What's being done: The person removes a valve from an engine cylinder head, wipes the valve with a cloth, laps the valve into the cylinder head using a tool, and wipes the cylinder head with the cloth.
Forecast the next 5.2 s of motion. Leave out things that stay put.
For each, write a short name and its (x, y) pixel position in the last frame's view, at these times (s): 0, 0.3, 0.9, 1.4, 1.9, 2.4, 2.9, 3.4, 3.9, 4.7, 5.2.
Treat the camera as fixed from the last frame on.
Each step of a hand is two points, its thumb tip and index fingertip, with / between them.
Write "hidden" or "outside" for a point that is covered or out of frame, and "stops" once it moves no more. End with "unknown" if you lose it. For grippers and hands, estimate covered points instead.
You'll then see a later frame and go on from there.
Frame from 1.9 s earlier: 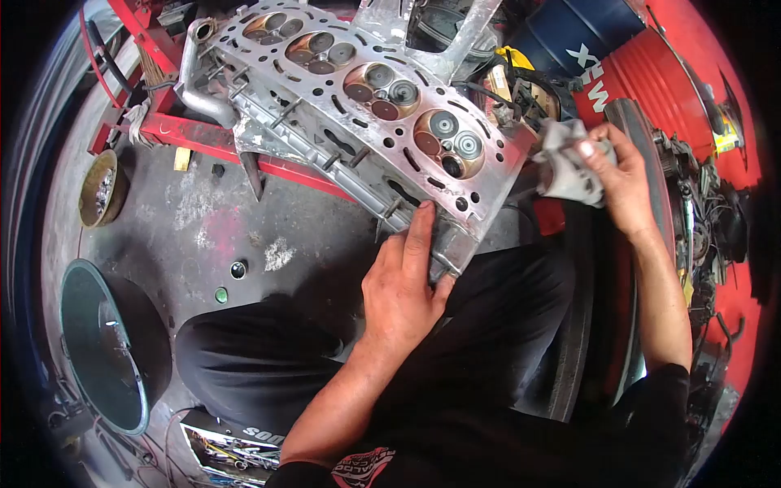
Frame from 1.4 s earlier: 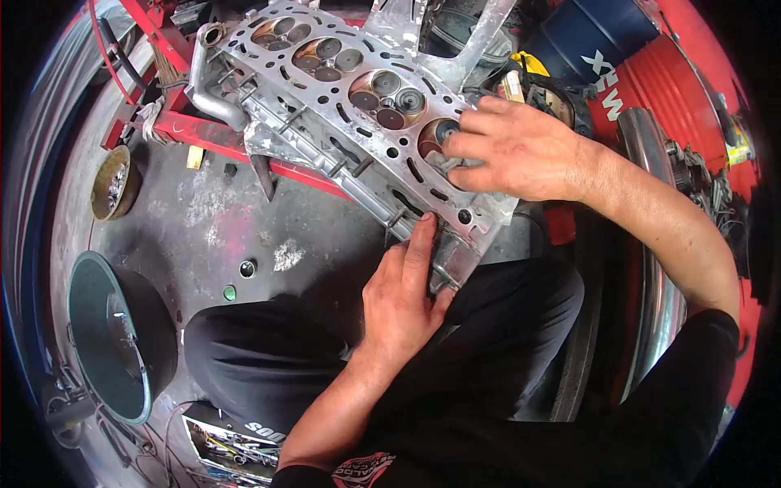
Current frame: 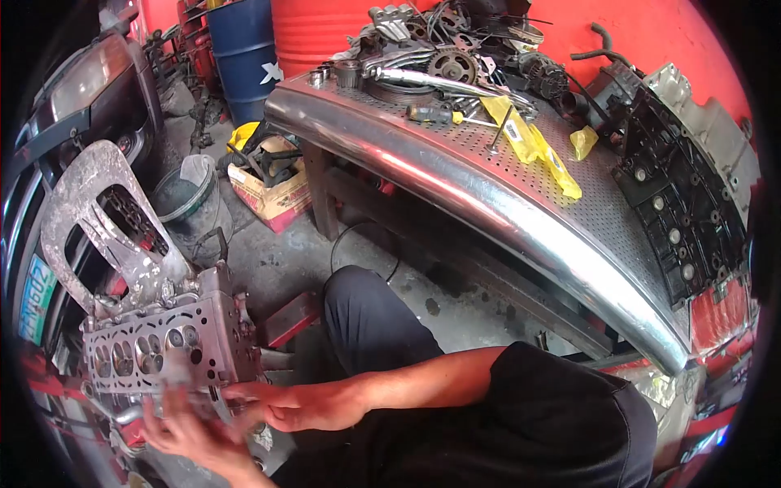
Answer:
grey cloth rag: (250, 421) (220, 355) (185, 375) (182, 337) (169, 334) (175, 441) (240, 265) (231, 263) (232, 263) (213, 271) (212, 267)
thin metal lapping tool with black ribbed handle: hidden hidden outside outside outside outside (132, 427) (124, 337) (130, 342) (124, 329) (118, 340)
left hand: (205, 404)/(175, 389) (251, 409)/(217, 392) outside outside outside outside/(190, 470) (161, 406)/(158, 377) (173, 350)/(166, 350) (178, 343)/(174, 346) (182, 343)/(174, 341) (181, 341)/(170, 341)
right hand: (269, 413)/(236, 414) (245, 371)/(229, 361) (166, 386)/(145, 352) (178, 340)/(168, 325) (167, 327)/(156, 317) (180, 446)/(169, 429) (236, 244)/(238, 234) (229, 250)/(228, 242) (226, 251)/(228, 243) (205, 290)/(210, 258) (208, 290)/(213, 260)

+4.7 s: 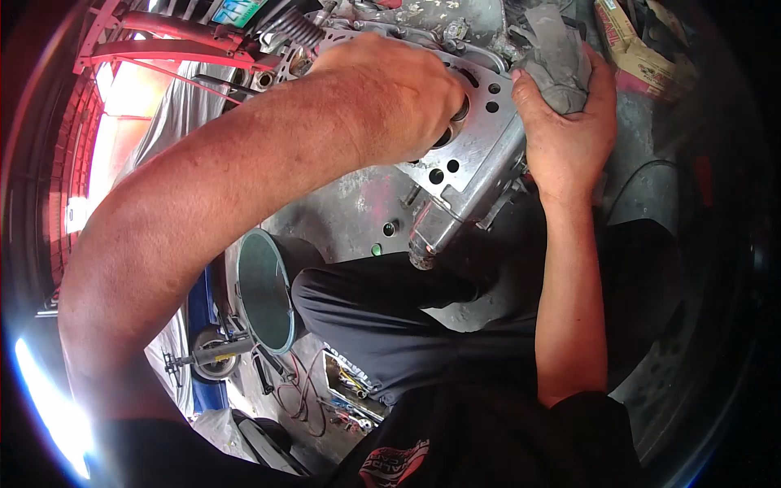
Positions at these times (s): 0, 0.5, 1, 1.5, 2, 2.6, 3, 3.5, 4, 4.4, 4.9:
thin metal lapping tool with black ribbed handle: (323, 46) (301, 58) (314, 41) (315, 49) (304, 54) (330, 36) (329, 28) (327, 23) (341, 13) (326, 39) (333, 36)
left hand: (422, 112)/(410, 100) (421, 108)/(405, 96) (422, 103)/(412, 92) (406, 114)/(400, 108) (402, 110)/(393, 112) (411, 109)/(402, 112) (421, 116)/(402, 101) (413, 105)/(398, 99) (413, 104)/(403, 90) (406, 112)/(397, 105) (415, 103)/(410, 104)

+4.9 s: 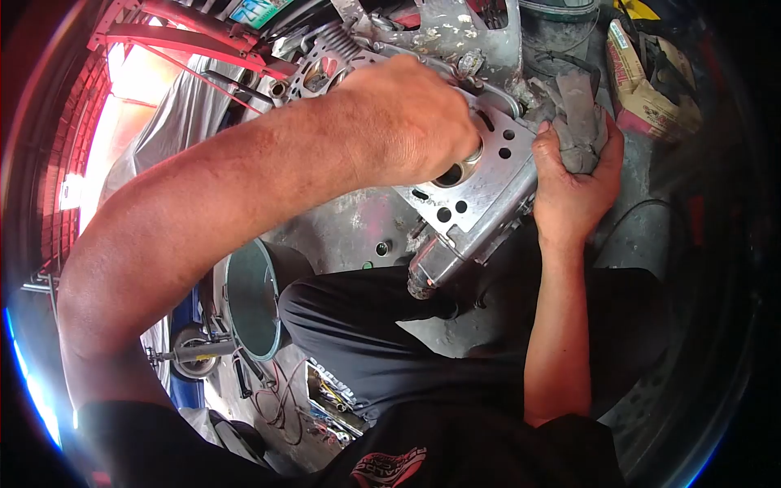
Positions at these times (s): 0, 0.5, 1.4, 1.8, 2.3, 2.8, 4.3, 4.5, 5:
grey cloth rag: (577, 126) (579, 125) (575, 128) (574, 127) (506, 182) (475, 165) (590, 141) stops
thin metal lapping tool with black ribbed handle: (364, 67) (359, 64) (368, 52) (353, 59) (262, 80) (293, 87) (421, 97) (406, 100) (410, 119)
left hand: (434, 146)/(429, 145) (430, 150)/(426, 148) (446, 142)/(431, 134) (436, 148)/(422, 133) (418, 132)/(436, 113) (188, 64)/(284, 26) (324, 22)/(411, 84) (282, 42)/(390, 86) (294, 85)/(405, 116)
right hand: (547, 131)/(585, 108) (546, 130)/(587, 107) (545, 134)/(583, 107) (546, 135)/(583, 108) (476, 174)/(484, 144) (475, 175)/(484, 145) (574, 125)/(591, 116) stops

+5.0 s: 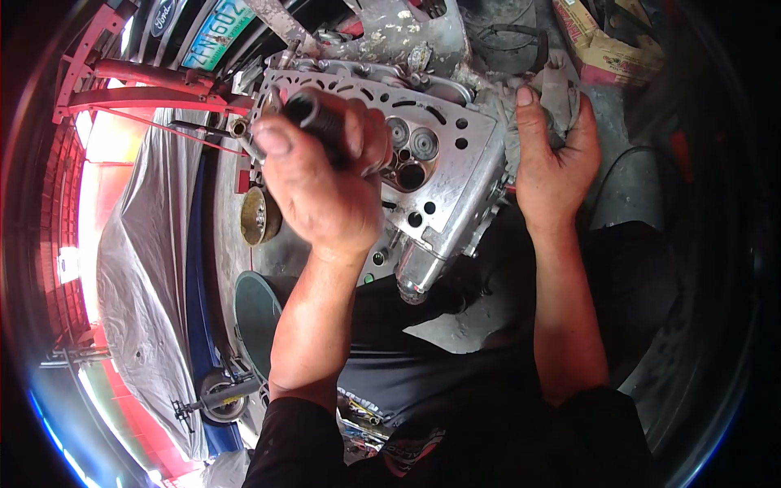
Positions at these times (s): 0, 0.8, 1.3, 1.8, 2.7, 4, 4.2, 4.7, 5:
thin metal lapping tool with black ribbed handle: (338, 140) (301, 205) (283, 185) (278, 173) (286, 167) (256, 114) (252, 108) (321, 92) (369, 86)
left hand: (218, 143)/(338, 136) (202, 231)/(281, 226) (205, 189)/(285, 191) (210, 164)/(276, 175) (217, 133)/(277, 159) (217, 92)/(297, 128) (220, 81)/(299, 123) (215, 85)/(289, 119) (218, 88)/(289, 121)

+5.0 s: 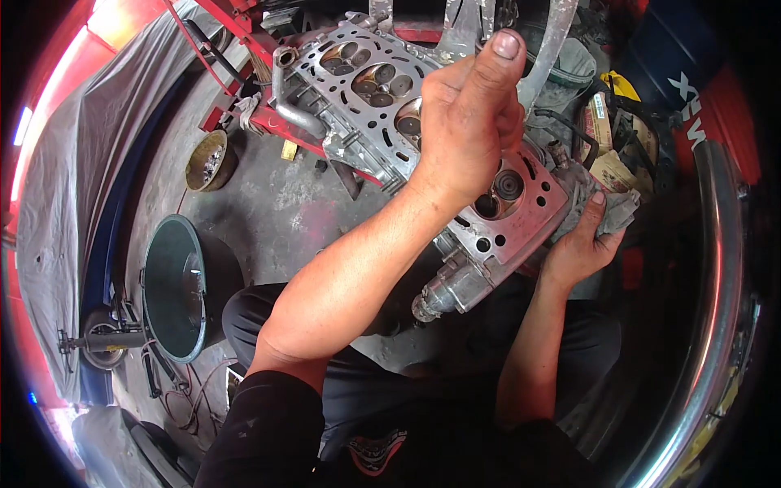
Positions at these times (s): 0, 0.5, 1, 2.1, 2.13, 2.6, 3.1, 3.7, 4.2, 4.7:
thin metal lapping tool with black ribbed handle: (591, 153) (610, 182) (616, 186) (634, 195) (641, 190) (620, 212) (600, 170) (566, 170) (617, 176) (620, 176)
left hand: (501, 30)/(496, 110) (660, 215)/(631, 210) (649, 207)/(612, 201) (657, 221)/(613, 225) (660, 219)/(616, 224) (651, 240)/(583, 221) (626, 171)/(588, 192) (596, 104)/(542, 158) (645, 188)/(603, 210) (641, 209)/(595, 201)

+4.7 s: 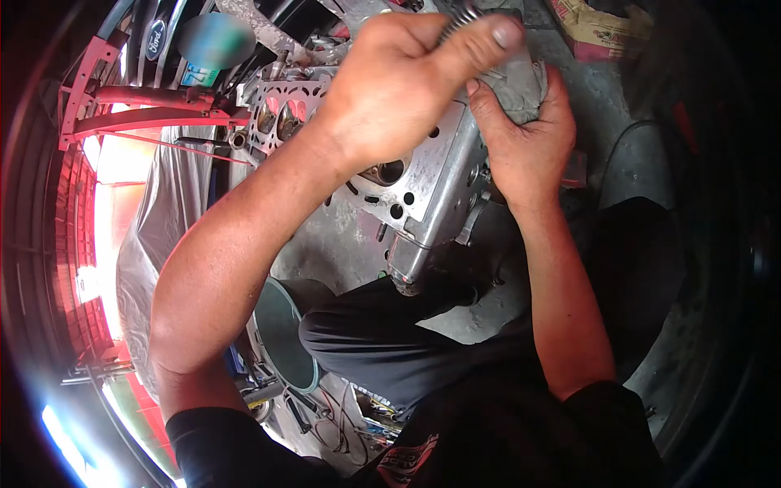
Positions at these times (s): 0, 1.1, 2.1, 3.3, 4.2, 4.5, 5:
grey cloth rag: (517, 88) (363, 181) (362, 329) (434, 202) (415, 125) (417, 121) (423, 134)
thin metal lapping tool with black ribbed handle: (447, 39) (265, 279) (257, 330) (351, 286) (362, 277) (364, 270) (369, 248)
left hand: (510, 47)/(460, 89) (223, 277)/(260, 284) (224, 324)/(244, 316) (357, 306)/(339, 269) (370, 299)/(358, 264) (369, 285)/(354, 252) (375, 261)/(373, 243)
right hand: (476, 85)/(505, 62) (387, 183)/(384, 180) (380, 333)/(360, 319) (400, 154)/(407, 149) (380, 91)/(391, 87) (385, 88)/(392, 83) (401, 85)/(404, 77)

